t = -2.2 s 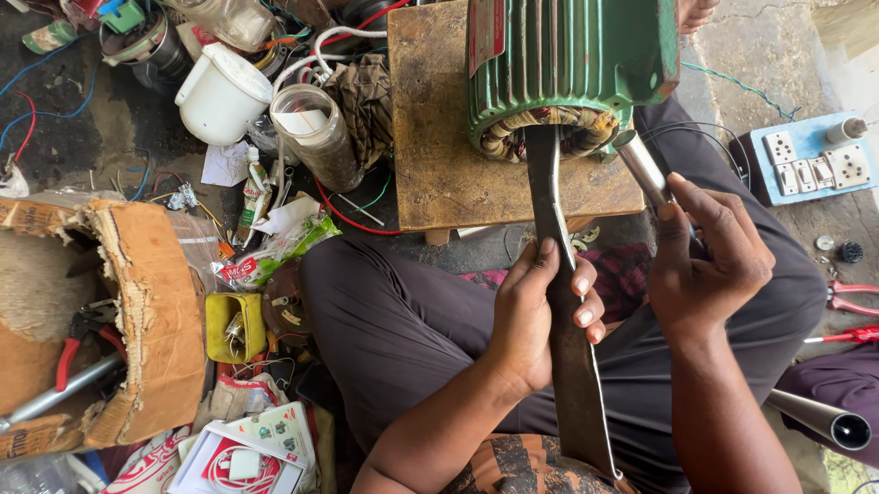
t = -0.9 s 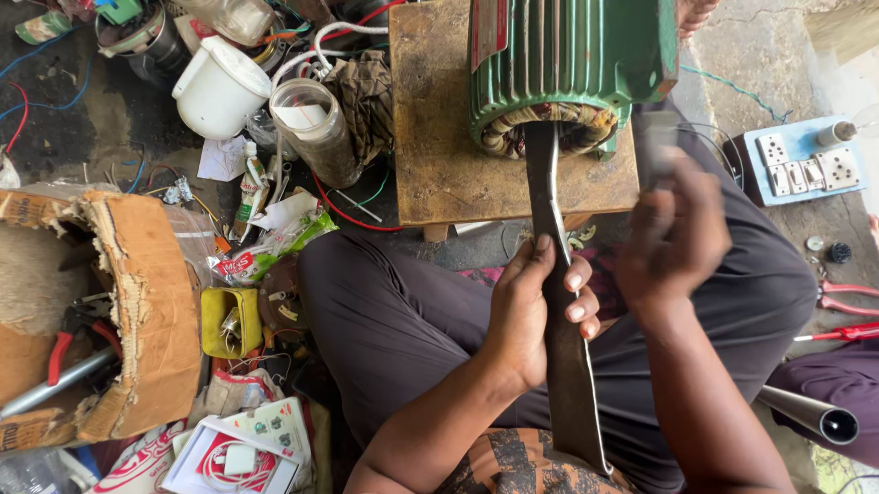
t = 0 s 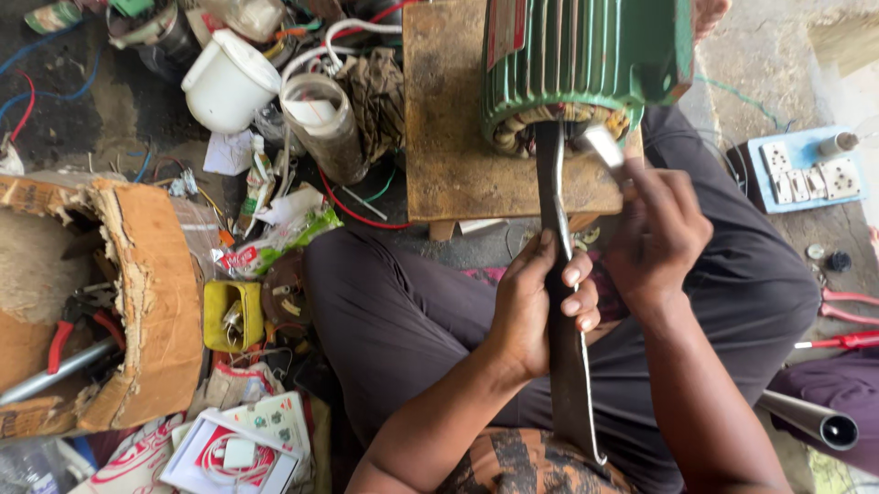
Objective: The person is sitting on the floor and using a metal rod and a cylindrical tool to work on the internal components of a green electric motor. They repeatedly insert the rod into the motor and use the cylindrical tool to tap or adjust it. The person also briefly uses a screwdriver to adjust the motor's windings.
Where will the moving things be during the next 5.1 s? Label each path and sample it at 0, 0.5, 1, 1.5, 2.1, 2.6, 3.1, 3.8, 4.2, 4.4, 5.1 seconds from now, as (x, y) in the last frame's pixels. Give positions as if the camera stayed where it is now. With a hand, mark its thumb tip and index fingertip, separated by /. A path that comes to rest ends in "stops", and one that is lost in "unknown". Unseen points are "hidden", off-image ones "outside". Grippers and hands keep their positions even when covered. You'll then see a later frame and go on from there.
long flat metal bar: (563, 295) (565, 299) (569, 300) (570, 301) (568, 295) (564, 297) (564, 304) (610, 336) (634, 341) (609, 343) (628, 420)
short steel cylindrical rod: (611, 156) (588, 176) (664, 185) (597, 195) (593, 181) (621, 169) (647, 221) (629, 306) (661, 314) (621, 309) (529, 394)
left hand: (547, 232)/(567, 248) (553, 241)/(567, 260) (554, 237)/(572, 258) (554, 239)/(568, 258) (552, 229)/(567, 245) (550, 232)/(566, 248) (550, 268)/(565, 285) (525, 200)/(457, 166) (537, 137)/(476, 105) (537, 134)/(480, 107) (526, 145)/(481, 114)
right hand: (633, 191)/(623, 167) (620, 205)/(615, 169) (671, 203)/(680, 175) (618, 213)/(606, 183) (628, 200)/(617, 171) (628, 194)/(617, 174) (646, 244)/(649, 205) (605, 320)/(624, 280) (630, 325)/(652, 294) (598, 326)/(614, 290) (561, 386)/(527, 355)

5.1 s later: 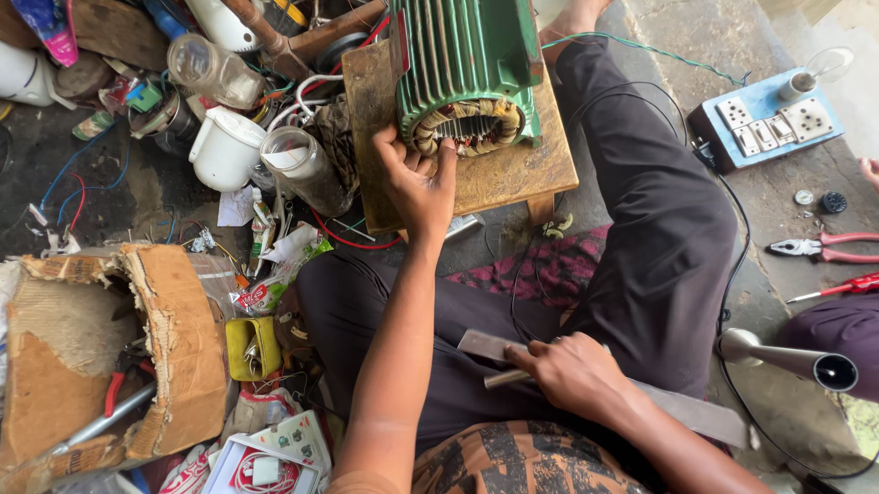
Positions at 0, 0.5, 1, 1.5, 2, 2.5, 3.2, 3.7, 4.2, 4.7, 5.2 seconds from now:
long flat metal bar: (611, 388) (558, 316) (562, 315) (562, 312) (558, 308) (561, 312) (554, 319) (556, 312) (544, 325) stops
short steel cylindrical rod: (512, 377) (486, 288) (471, 286) (470, 285) (469, 286) (473, 288) (455, 284) (456, 278) (471, 284) stops
left hand: (449, 144)/(405, 125) (462, 147)/(408, 134) (454, 154)/(406, 133) (442, 156)/(404, 131) (459, 159)/(401, 126) (472, 130)/(390, 110) (439, 127)/(403, 102) (449, 123)/(379, 102) (454, 125)/(382, 99) (458, 131)/(378, 102) (461, 128)/(386, 102)
right hand: (541, 365)/(506, 340) (507, 295)/(496, 281) (497, 294)/(482, 275) (497, 292)/(480, 275) (495, 293)/(480, 278) (490, 291)/(486, 287) (481, 291)/(474, 284) (470, 303)/(466, 293) (593, 295)/(595, 268) (667, 289)/(665, 274) (652, 264)/(657, 258)

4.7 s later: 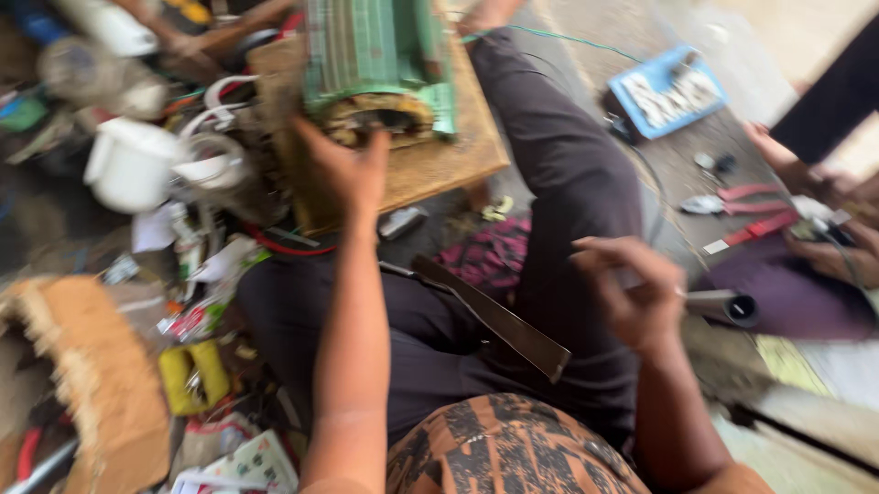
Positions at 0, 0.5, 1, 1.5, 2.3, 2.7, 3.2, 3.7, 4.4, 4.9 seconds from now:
green electric motor: (374, 66) (371, 56) (363, 75) (347, 57) hidden hidden hidden hidden hidden hidden
red-handled cutting pliers: (48, 446) (48, 446) (48, 446) (48, 446) (48, 446) (48, 446) (48, 446) (48, 446) (48, 446) (100, 407)
left hand: (375, 127)/(287, 107) (378, 125)/(295, 106) (373, 121)/(285, 110) (359, 108)/(294, 89) (199, 334)/(178, 326) (94, 472)/(84, 471) (128, 453)/(135, 438) (113, 431)/(104, 419) (127, 433)/(95, 450) (106, 381)/(99, 397)
right hand: (588, 255)/(584, 241) (573, 234)/(576, 227) (588, 217)/(588, 215) (491, 288)/(486, 262) (407, 241)/(366, 196) (384, 298)/(358, 271) (397, 294)/(384, 254) (401, 295)/(386, 254) (388, 297)/(374, 255) (380, 298)/(357, 254)

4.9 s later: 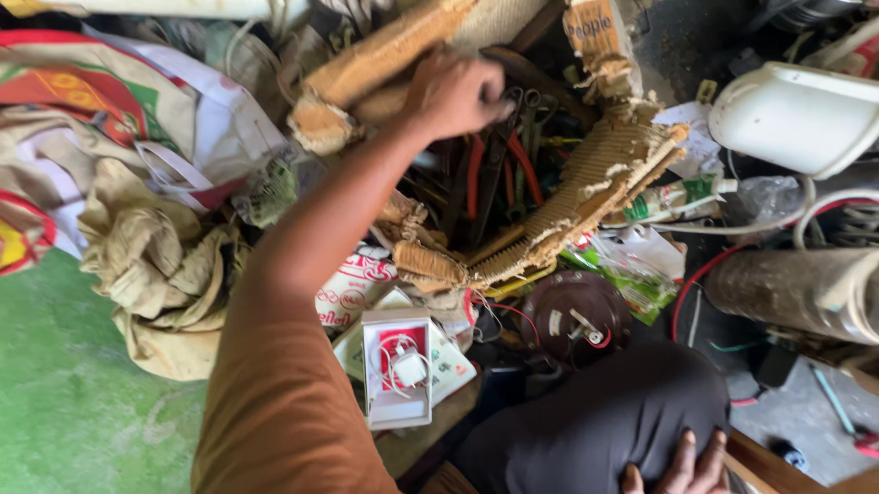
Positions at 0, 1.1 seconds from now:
red-handled cutting pliers: (496, 148) (655, 326)
left hand: (509, 111)/(489, 104) outside
right hand: (632, 461)/(695, 436) outside

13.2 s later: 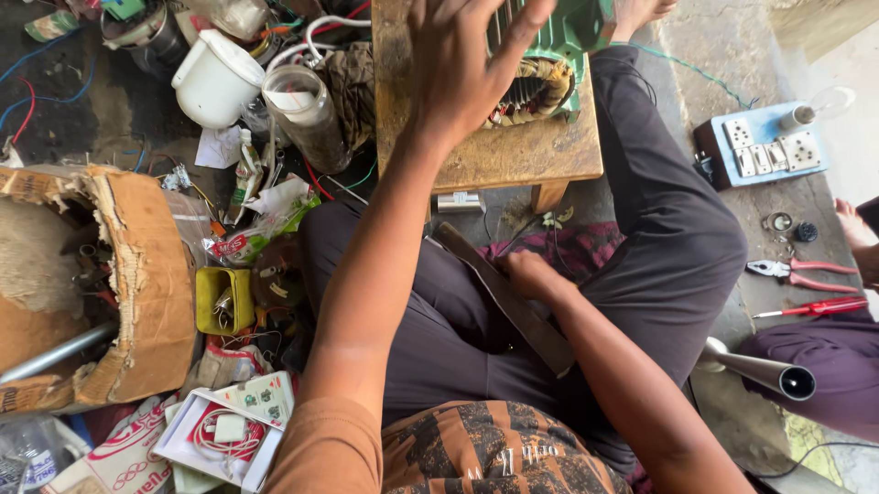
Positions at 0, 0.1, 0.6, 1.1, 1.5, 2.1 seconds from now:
green electric motor: (543, 58) (529, 41) stops
long flat metal bar: (505, 298) (505, 298) (500, 292) (501, 316) (528, 337) (533, 296)
short steel cylindrical rod: hidden hidden (506, 270) (540, 273) (655, 269) (579, 193)
left hand: (537, 24)/outside (497, 39)/(474, 1) (500, 298)/(498, 291) (520, 338)/(512, 320) (551, 355)/(548, 358) (544, 333)/(524, 327)
right hand: (508, 272)/(501, 268) (498, 273)/(489, 268) (522, 280)/(528, 276) (557, 295)/(567, 290) (635, 300)/(637, 293) (532, 239)/(564, 228)

